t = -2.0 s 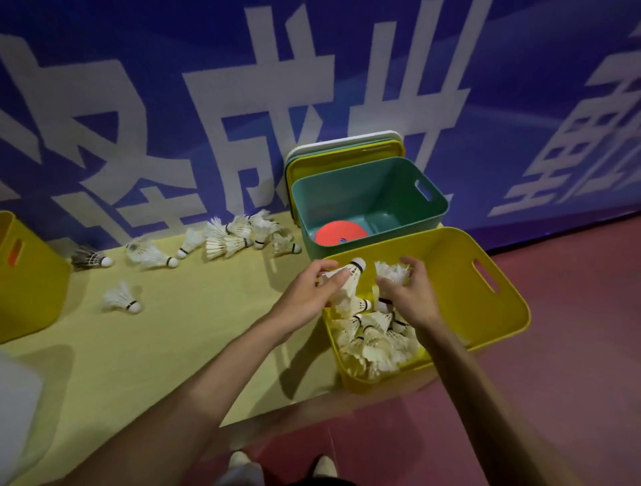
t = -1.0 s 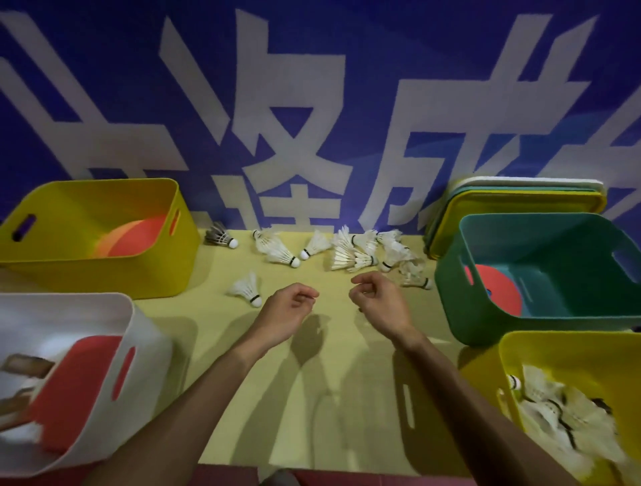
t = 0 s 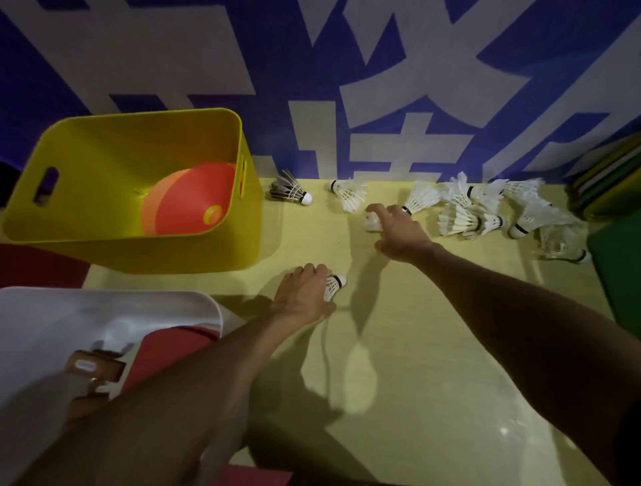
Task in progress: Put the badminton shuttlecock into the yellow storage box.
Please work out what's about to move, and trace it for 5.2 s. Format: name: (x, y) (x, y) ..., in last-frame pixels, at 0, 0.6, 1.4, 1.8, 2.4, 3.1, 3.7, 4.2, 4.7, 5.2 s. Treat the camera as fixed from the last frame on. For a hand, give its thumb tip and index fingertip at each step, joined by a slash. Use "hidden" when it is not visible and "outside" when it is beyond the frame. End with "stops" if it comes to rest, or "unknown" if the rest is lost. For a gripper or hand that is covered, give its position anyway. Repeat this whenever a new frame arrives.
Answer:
white shuttlecock: (332, 286) (399, 286) outside hidden hidden hidden hidden hidden hidden hidden
white shuttlecock: (375, 220) (447, 268) outside hidden hidden hidden hidden hidden hidden hidden
white shuttlecock: (458, 220) (458, 220) (458, 220) (458, 220) (458, 220) (465, 227) (494, 222) outside outside hidden
white shuttlecock: (531, 217) (531, 217) (531, 217) (531, 217) (531, 217) (526, 219) (565, 216) outside outside hidden
left hand: (333, 301)/(324, 272) (420, 304)/(392, 279) outside outside (624, 252)/outside (467, 240)/(470, 209) (515, 236)/(489, 212) outside outside outside
right hand: (379, 244)/(370, 208) (444, 279)/(464, 223) outside outside outside (538, 224)/(539, 196) (619, 213)/(596, 206) outside outside outside

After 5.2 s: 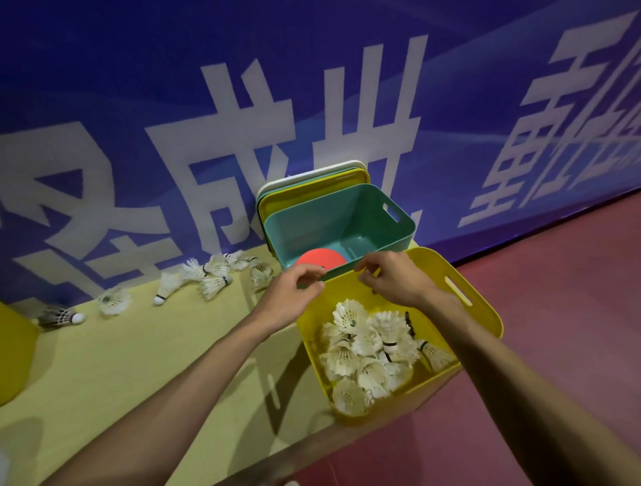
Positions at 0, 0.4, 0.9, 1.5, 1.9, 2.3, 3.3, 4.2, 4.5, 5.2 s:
white shuttlecock: (168, 286) (168, 286) (168, 286) (173, 286) (174, 303) (182, 272) (358, 317) hidden hidden hidden
white shuttlecock: (213, 286) (213, 286) (213, 286) (209, 288) (213, 296) (216, 273) (398, 306) hidden hidden hidden
white shuttlecock: (193, 271) (193, 271) (193, 271) (193, 271) (193, 271) (193, 271) (193, 271) (193, 271) (193, 271) (182, 277)
left hand: (323, 282)/(327, 271) (243, 267)/(249, 258) (174, 278)/(180, 267) (174, 296)/(174, 278) (175, 309)/(169, 287) (182, 282)/(171, 269) (357, 314)/(342, 277) (203, 266)/(206, 252) (151, 279)/(153, 265) (119, 291)/(113, 288)
right hand: (360, 273)/(355, 270) (274, 255)/(269, 254) (208, 265)/(209, 260) (203, 290)/(206, 279) (215, 289)/(208, 286) (216, 265)/(212, 256) (402, 280)/(398, 282) (236, 246)/(234, 242) (191, 257)/(190, 255) (172, 281)/(177, 275)

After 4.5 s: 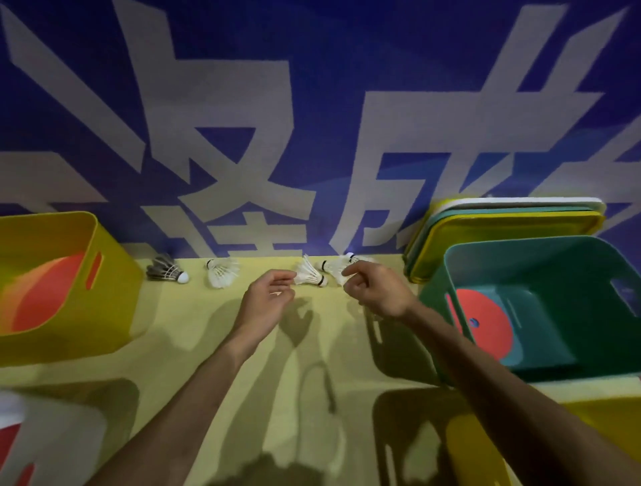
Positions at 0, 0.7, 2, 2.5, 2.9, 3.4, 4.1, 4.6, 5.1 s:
white shuttlecock: (221, 272) (224, 268) (339, 334) outside hidden hidden hidden hidden hidden
white shuttlecock: (309, 273) (300, 270) (406, 332) outside outside hidden hidden hidden hidden
white shuttlecock: (335, 269) (335, 269) (335, 269) (335, 269) (335, 269) (335, 269) (335, 269) (337, 275) (343, 317)
white shuttlecock: (395, 310) (395, 310) (395, 310) (395, 310) (395, 310) (395, 310) (395, 310) (389, 312) (383, 336)
left hand: (291, 292)/(298, 275) (231, 265)/(223, 257) (357, 349)/(339, 322) outside/(604, 475) outside/(603, 442) (513, 383)/(523, 375) (329, 283)/(332, 270) (330, 285)/(335, 261) (338, 328)/(333, 312)
right hand: (347, 282)/(341, 273) (290, 275)/(294, 264) (424, 324)/(415, 313) outside outside (590, 394)/(564, 371) (377, 306)/(388, 292) (377, 306)/(394, 296) (385, 327)/(381, 322)

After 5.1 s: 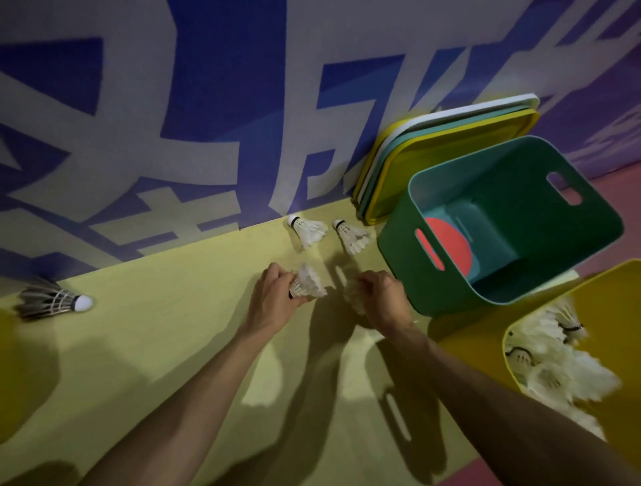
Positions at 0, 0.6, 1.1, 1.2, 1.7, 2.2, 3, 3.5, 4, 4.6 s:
white shuttlecock: (306, 284) (370, 282) (547, 334) (549, 335) (508, 372) (508, 372) hidden hidden hidden hidden
white shuttlecock: (358, 292) (459, 300) outside outside outside hidden hidden hidden hidden hidden
white shuttlecock: (306, 230) (306, 230) (306, 230) (306, 230) (306, 230) (306, 230) (310, 231) (303, 264) (292, 290) (500, 318)
white shuttlecock: (352, 236) (352, 236) (352, 236) (352, 236) (352, 236) (352, 236) (344, 235) (343, 266) (350, 289) (544, 292)
left hand: (307, 299)/(296, 283) (407, 333)/(377, 306) outside/(613, 367) outside/(615, 366) (617, 375)/(637, 344) (415, 299)/(431, 283) (279, 239)/(299, 212) (283, 268)/(305, 237) (306, 310)/(291, 293) (577, 374)/(548, 333)
right hand: (360, 284)/(353, 278) (496, 284)/(476, 267) outside outside outside (485, 267)/(464, 248) (346, 246)/(342, 218) (341, 280)/(339, 254) (354, 297)/(353, 281) (629, 316)/(611, 295)

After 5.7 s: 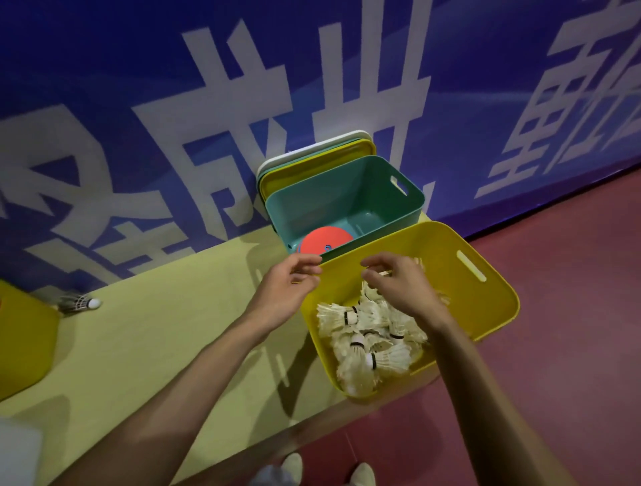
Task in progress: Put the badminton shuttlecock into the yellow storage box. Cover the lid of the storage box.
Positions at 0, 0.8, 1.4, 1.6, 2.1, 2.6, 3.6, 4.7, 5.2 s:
black shuttlecock: (78, 304) (78, 304) (85, 300) (107, 301) (134, 286) (184, 257) (370, 281) (336, 324) (336, 324)
left hand: (317, 278)/(323, 261) (105, 294)/(112, 278) (83, 298)/(66, 292) (92, 302)/(81, 302) (114, 294)/(104, 289) (158, 270)/(150, 263) (313, 276)/(319, 264) (256, 209)/(260, 197) (286, 166)/(291, 159)
right hand: (363, 269)/(359, 262) (157, 273)/(162, 266) (113, 286)/(118, 278) (121, 288)/(125, 280) (121, 288)/(133, 269) (168, 269)/(168, 254) (381, 291)/(370, 273) (329, 199)/(324, 188) (345, 153)/(334, 142)

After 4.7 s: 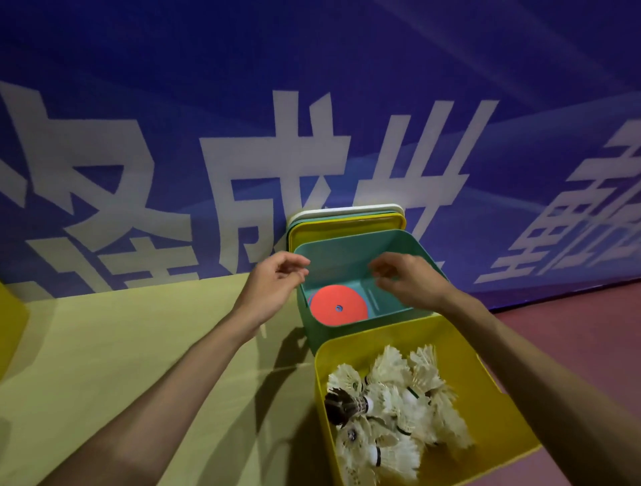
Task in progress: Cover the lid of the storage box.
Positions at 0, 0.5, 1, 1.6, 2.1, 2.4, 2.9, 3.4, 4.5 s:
yellow box lid: hidden hidden (324, 206) (333, 212) (357, 204) (365, 184) (305, 154) outside outside
left hand: (303, 272)/(310, 262) (334, 231)/(340, 225) (312, 218)/(312, 209) (311, 206)/(309, 211) (307, 199)/(299, 197) (297, 160)/(282, 167) (205, 152)/(203, 160) outside outside
right hand: (374, 277)/(369, 263) (388, 229)/(378, 215) (359, 202)/(359, 206) (352, 209)/(355, 213) (358, 192)/(355, 192) (365, 163)/(360, 160) (314, 132)/(308, 138) (39, 233)/(73, 223) outside

